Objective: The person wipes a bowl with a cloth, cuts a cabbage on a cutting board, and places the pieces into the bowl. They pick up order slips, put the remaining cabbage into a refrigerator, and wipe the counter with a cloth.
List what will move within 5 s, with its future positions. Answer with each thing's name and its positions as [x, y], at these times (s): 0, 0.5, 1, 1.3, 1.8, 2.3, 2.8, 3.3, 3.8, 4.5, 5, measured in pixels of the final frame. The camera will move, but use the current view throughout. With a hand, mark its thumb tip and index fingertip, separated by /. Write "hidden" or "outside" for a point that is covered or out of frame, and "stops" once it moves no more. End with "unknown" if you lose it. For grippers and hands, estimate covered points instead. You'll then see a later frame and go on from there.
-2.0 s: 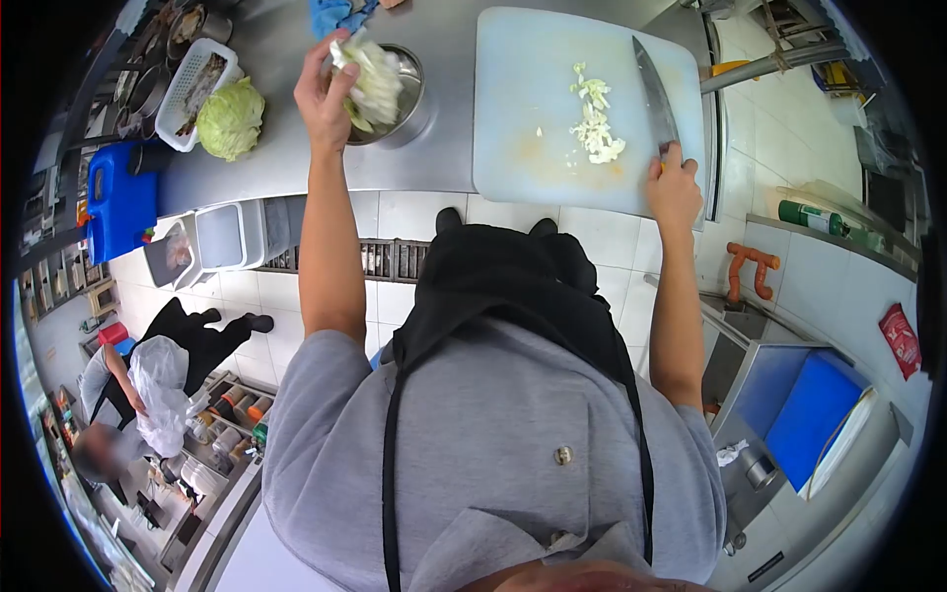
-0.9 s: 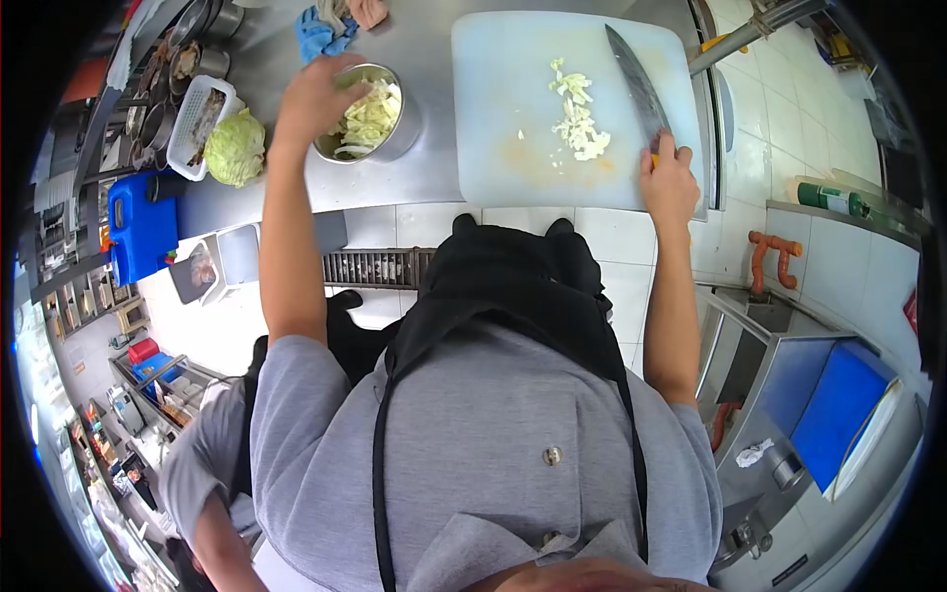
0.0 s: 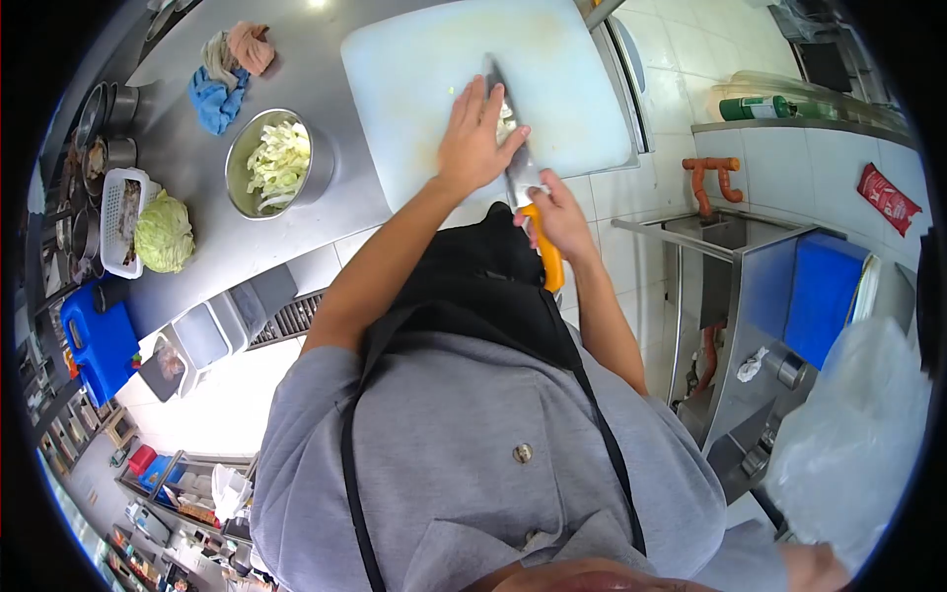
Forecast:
knife with orange handle: [522, 172] [335, 187] [402, 142] [448, 162] [459, 166] [475, 186] [481, 187] [527, 181] [544, 168] [543, 204] [499, 159]
green cabbage head: [164, 232] [164, 232] [160, 234] [161, 230] [171, 199] [187, 144] [176, 139] [421, 80] [458, 104] [461, 99] [459, 95]
small chopped cabbage bits: [503, 118] [296, 102] hidden hidden hidden hidden hidden hidden hidden hidden hidden
left hand: [514, 120]/[494, 85] [300, 110]/[280, 90] [157, 229]/[131, 252] [147, 222]/[141, 235] [146, 199]/[156, 194] [169, 145]/[173, 142] [152, 168]/[164, 137] [375, 68]/[396, 56] [433, 93]/[402, 54] [470, 73]/[449, 47] [469, 77]/[451, 51]
right hand: [532, 185]/[530, 182] [368, 187]/[371, 183] [432, 158]/[436, 156] [467, 173]/[473, 168] [478, 182]/[483, 177] [492, 201]/[496, 197] [498, 201]/[500, 199] [530, 193]/[533, 187] [544, 185]/[550, 174] [556, 240]/[571, 240] [515, 185]/[522, 176]

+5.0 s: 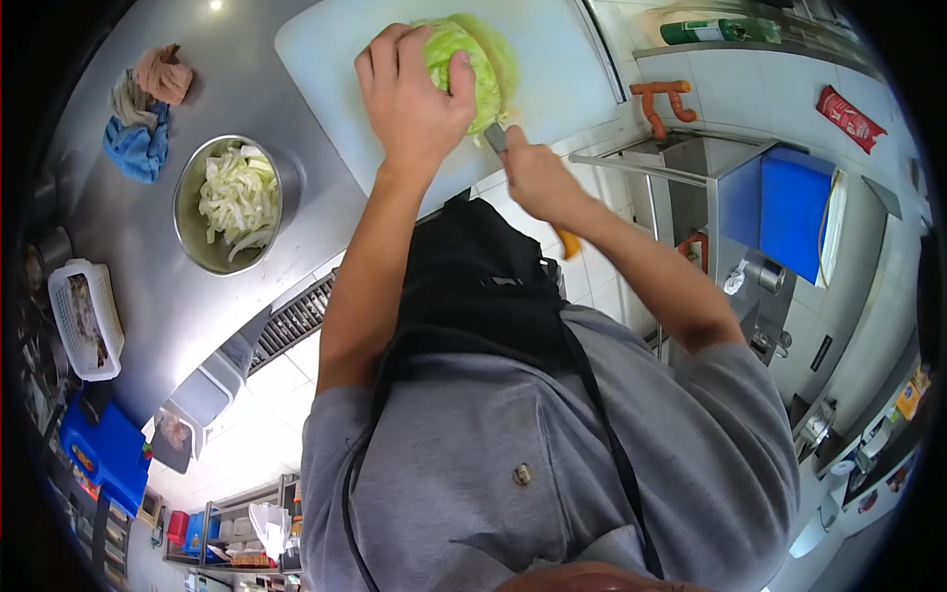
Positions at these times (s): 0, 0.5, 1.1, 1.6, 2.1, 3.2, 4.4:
knife with orange handle: [499, 141] [496, 134] [578, 152] [614, 94] [599, 75] stops
green cabbage head: [451, 77] [422, 83] [190, 47] [202, 92] stops
cut cabbage section: [499, 67] [499, 67] [499, 67] [508, 56] [496, 49] [410, 81] [423, 91]
outer cabbage leaves: hidden hidden hidden hidden hidden [563, 53] [520, 41]
left hand: [459, 54]/[435, 27] [445, 65]/[369, 45] [226, 53]/[184, 17] [509, 49]/outside [525, 74]/outside [368, 63]/[400, 40] [374, 25]/[365, 12]
right hand: [513, 162]/[519, 151] [502, 160]/[504, 148] [576, 183]/[580, 175] [603, 125]/[606, 105] [538, 105]/[553, 77] [611, 46]/[607, 48] [568, 18]/[555, 14]

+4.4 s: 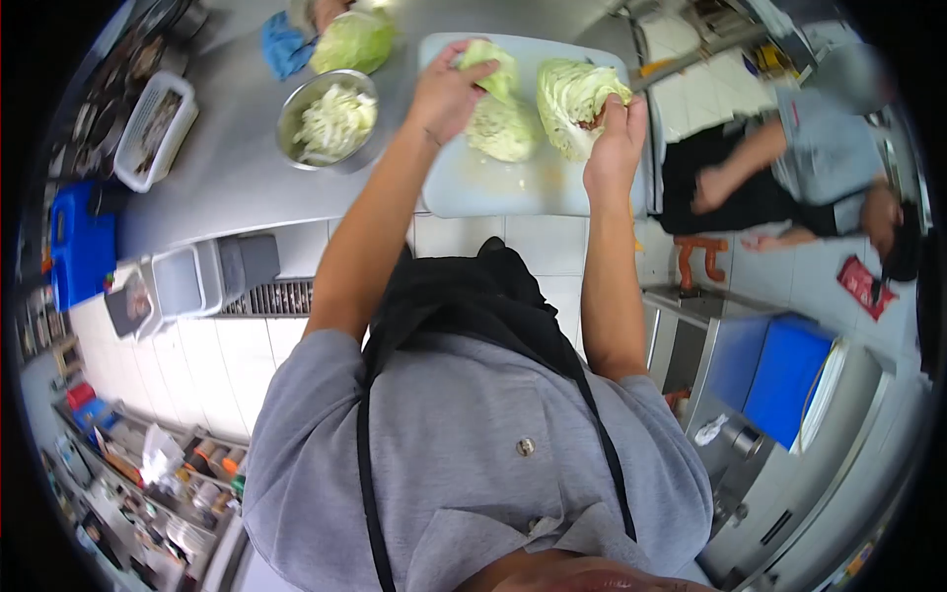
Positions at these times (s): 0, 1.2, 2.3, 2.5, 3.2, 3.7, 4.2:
knife with orange handle: [632, 164] [632, 164] [617, 171] [601, 214] [574, 222] [586, 243] [566, 200]
cut cabbage section: [502, 130] [502, 130] [526, 131] [527, 138] [525, 139] [516, 152] [520, 165]
outer cabbage leaves: [577, 104] [181, 286] hidden hidden hidden hidden hidden
left hand: [493, 55]/[491, 46] [188, 306]/[209, 294] [512, 162]/[527, 97] [511, 161]/[513, 91] [506, 141]/[569, 118] [527, 163]/[522, 114] [534, 144]/[538, 131]
right hand: [613, 96]/[606, 93] [327, 219]/[318, 208] [611, 195]/[621, 185] [598, 238]/[609, 237] [587, 254]/[587, 242] [591, 275]/[595, 268] [575, 233]/[577, 221]

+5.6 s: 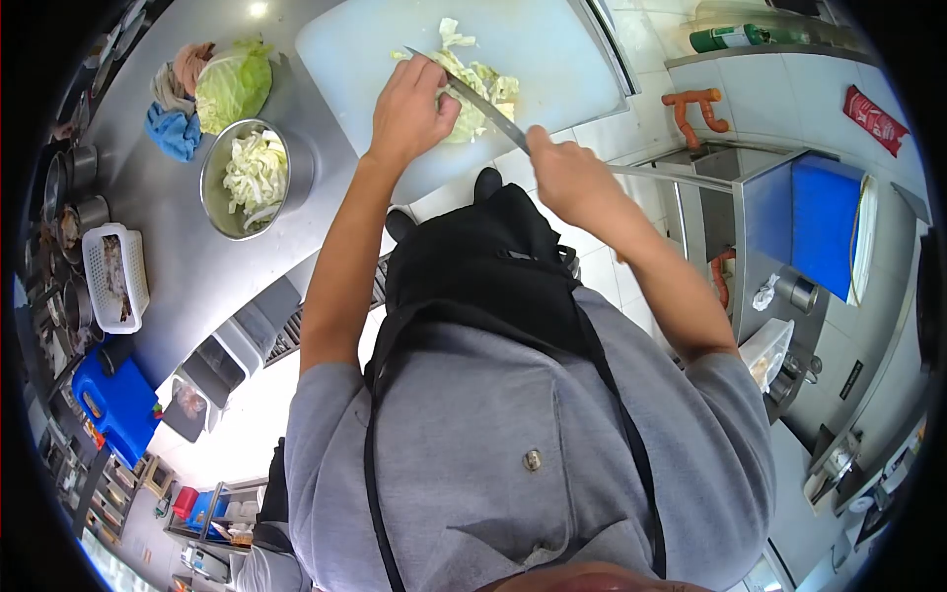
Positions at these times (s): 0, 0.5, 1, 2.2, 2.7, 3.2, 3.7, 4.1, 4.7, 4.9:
knife with orange handle: [511, 130] [500, 132] [492, 138] [454, 129] [446, 132] [443, 137] [449, 148] [564, 131] [495, 146] [478, 137]
cut cabbage section: [471, 101] [467, 97] [460, 98] [450, 95] [443, 95] [442, 96] [445, 98] [467, 99] [468, 84] [439, 71]
left hand: [443, 92]/[442, 79] [443, 102]/[435, 84] [434, 109]/[423, 90] [421, 123]/[411, 108] [418, 127]/[410, 111] [414, 131]/[407, 118] [408, 127]/[408, 122] [420, 117]/[480, 48] [477, 104]/[476, 53] [454, 92]/[436, 40]
right hand: [542, 161]/[536, 145] [531, 164]/[527, 146] [526, 170]/[521, 151] [485, 156]/[483, 143] [477, 161]/[474, 146] [477, 172]/[474, 154] [477, 172]/[478, 159] [567, 137]/[567, 141] [499, 155]/[491, 157] [481, 149]/[472, 147]

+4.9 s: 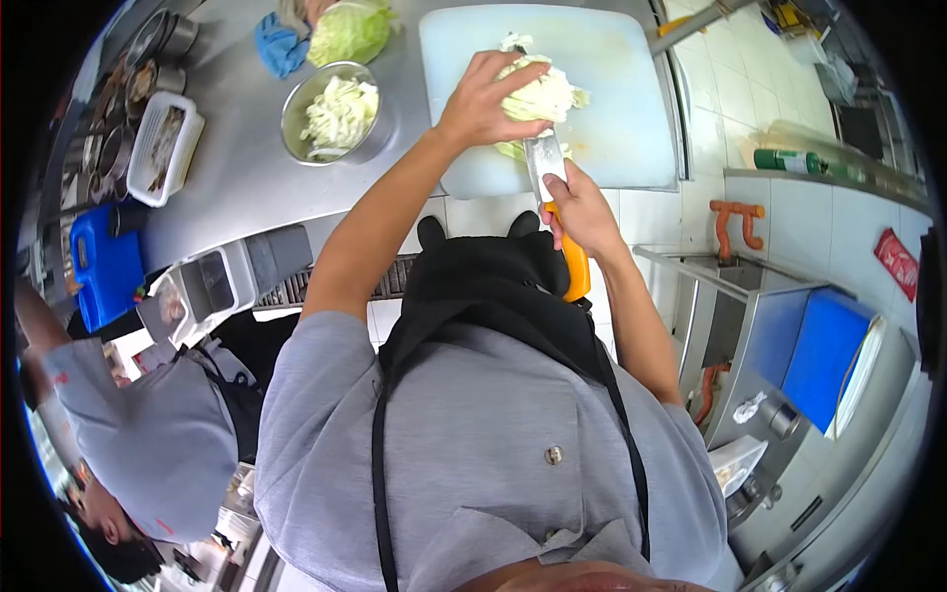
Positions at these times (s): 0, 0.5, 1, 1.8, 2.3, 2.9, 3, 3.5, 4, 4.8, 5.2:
knife with orange handle: [546, 163] [438, 132] [502, 138] [583, 133] [594, 196] [518, 174] [518, 175] [403, 114] [569, 91] stops
cut cabbage section: [537, 93] [335, 113] [347, 102] [334, 113] stops
left hand: [541, 117]/[545, 67] [350, 117]/[328, 81] [347, 127]/[351, 78] [523, 162]/[520, 90] [570, 118]/[577, 91] [557, 116]/[550, 92] [538, 100]/[533, 75] [319, 77]/[314, 65] [521, 71]/[522, 57] [659, 146]/[660, 142] [319, 108]/[320, 102]
right hand: [545, 173]/[537, 170] [429, 149]/[443, 153] [497, 161]/[502, 164] [601, 179]/[606, 154] [619, 245]/[617, 232] [538, 205]/[537, 190] [531, 190]/[529, 186] [400, 139]/[412, 145] [592, 133]/[599, 129] [653, 216]/[658, 219] [443, 131]/[428, 108]

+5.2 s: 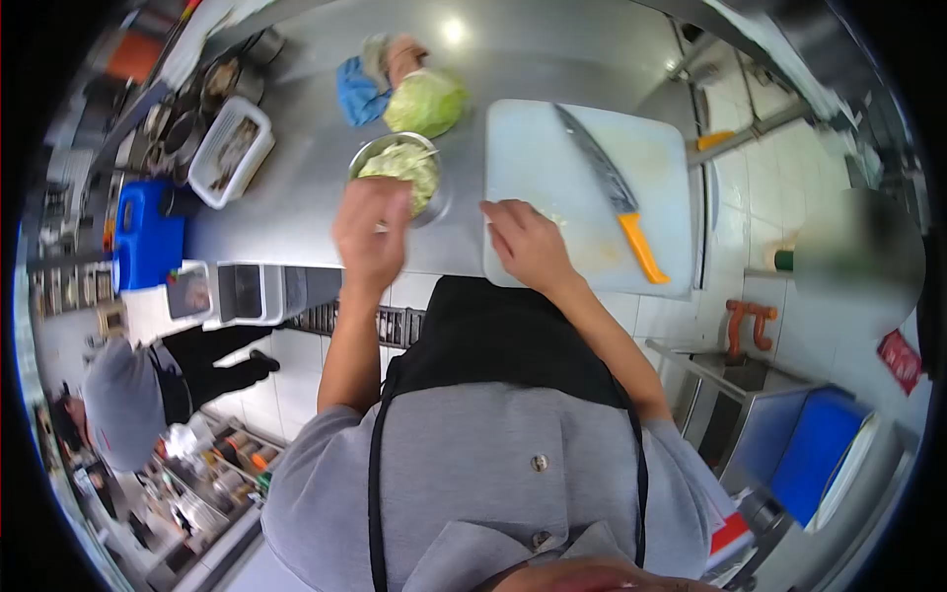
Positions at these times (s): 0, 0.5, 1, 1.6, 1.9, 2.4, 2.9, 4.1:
left hand: [405, 188]/[406, 182] [311, 196]/[322, 197] [381, 91]/[399, 95] [351, 133]/[374, 137] [345, 145]/[367, 149] [342, 146]/[364, 151] [290, 122]/[318, 117] unknown
right hand: [498, 223]/[489, 201] [431, 215]/[440, 186] unknown

